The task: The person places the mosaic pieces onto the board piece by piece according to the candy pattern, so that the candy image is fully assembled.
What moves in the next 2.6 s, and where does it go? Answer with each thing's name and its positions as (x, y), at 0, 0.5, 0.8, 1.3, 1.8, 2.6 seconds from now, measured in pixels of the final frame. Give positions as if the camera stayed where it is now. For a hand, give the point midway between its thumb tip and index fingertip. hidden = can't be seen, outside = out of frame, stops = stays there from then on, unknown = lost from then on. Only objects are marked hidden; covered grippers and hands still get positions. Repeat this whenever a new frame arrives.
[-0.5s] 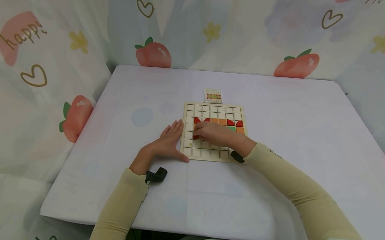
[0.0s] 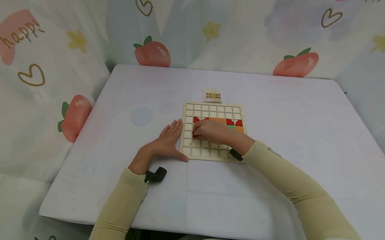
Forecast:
right hand: (203, 138) (201, 138) (213, 127) (302, 116) (323, 128) (302, 114)

